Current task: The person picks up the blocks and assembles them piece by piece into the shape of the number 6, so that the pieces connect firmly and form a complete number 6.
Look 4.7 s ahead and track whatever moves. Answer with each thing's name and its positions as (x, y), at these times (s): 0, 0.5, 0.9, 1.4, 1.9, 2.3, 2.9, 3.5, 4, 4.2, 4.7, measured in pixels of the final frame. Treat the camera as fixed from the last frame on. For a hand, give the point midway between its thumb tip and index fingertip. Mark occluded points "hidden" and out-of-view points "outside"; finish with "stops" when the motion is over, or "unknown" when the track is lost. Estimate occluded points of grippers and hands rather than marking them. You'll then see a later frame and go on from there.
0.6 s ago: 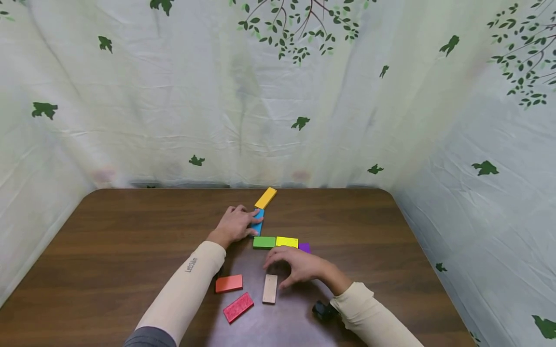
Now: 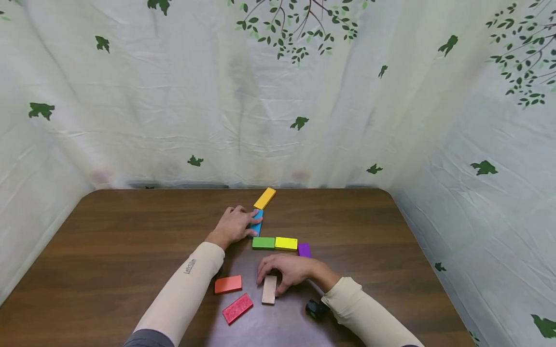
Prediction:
natural wood block: (269, 289) (270, 290) (271, 288) (276, 286) (282, 286) (280, 286) (287, 281) (292, 277) stops
right hand: (258, 290) (261, 290) (264, 289) (268, 287) (272, 288) (266, 292) (272, 284) (276, 279) stops

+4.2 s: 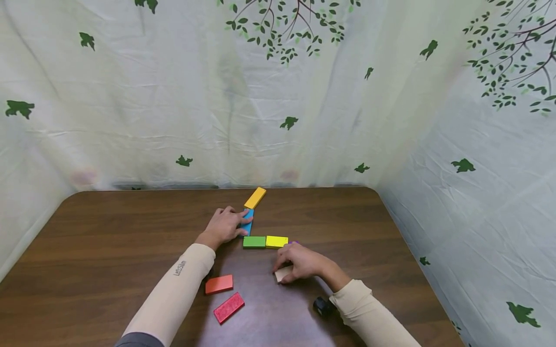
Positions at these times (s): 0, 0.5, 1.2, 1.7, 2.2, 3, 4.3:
red block: (228, 307) (228, 307) (228, 307) (228, 309) (232, 305) (252, 287) (254, 280)
right hand: (269, 276) (266, 277) (228, 299) (220, 309) (224, 306) (243, 288) (241, 283)

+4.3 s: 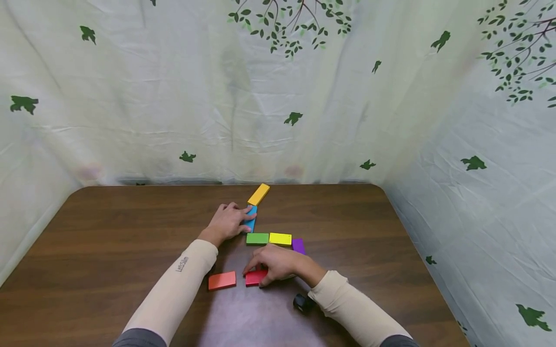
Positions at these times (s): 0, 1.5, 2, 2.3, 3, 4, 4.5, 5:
coral orange block: (222, 280) (222, 280) (222, 280) (222, 279) (229, 276) (239, 271) stops
right hand: (244, 280) (249, 277) (230, 278) (221, 279) (225, 277) (231, 272) stops

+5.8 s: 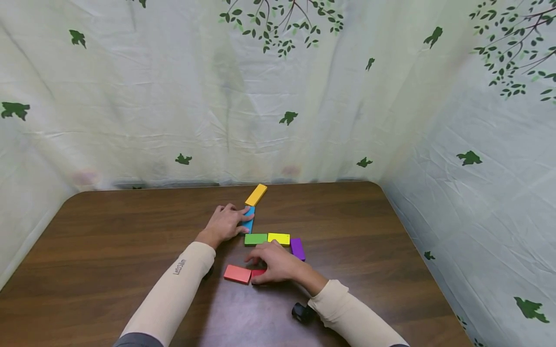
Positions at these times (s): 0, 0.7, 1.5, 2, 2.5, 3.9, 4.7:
left hand: (245, 222) (245, 222) (245, 223) (244, 222) (228, 242) (228, 277) (225, 273)
right hand: (240, 273) (253, 276) stops

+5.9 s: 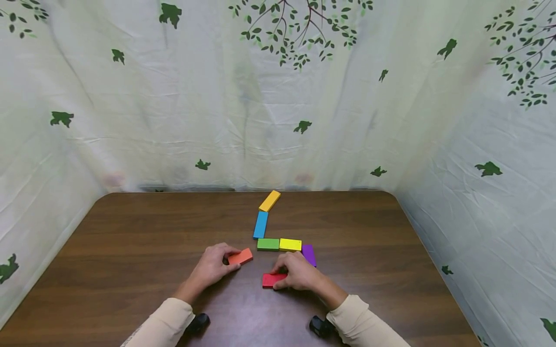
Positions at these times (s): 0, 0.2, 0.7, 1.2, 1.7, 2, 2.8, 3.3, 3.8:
coral orange block: (240, 257) (241, 256) (243, 253) (246, 251) (247, 250) stops
left hand: (233, 259) (234, 259) (237, 256) (240, 252) (241, 250) (243, 248) stops

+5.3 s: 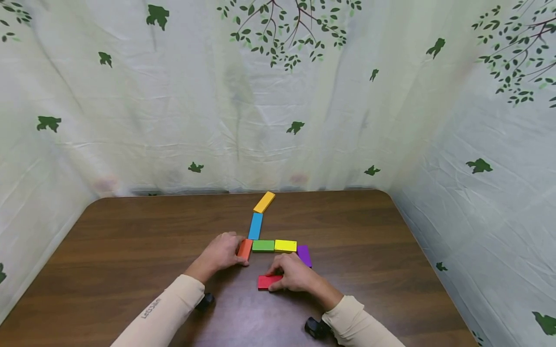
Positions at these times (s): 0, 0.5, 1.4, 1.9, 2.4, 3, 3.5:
left hand: (239, 252) (239, 252) (240, 252) (242, 243) stops

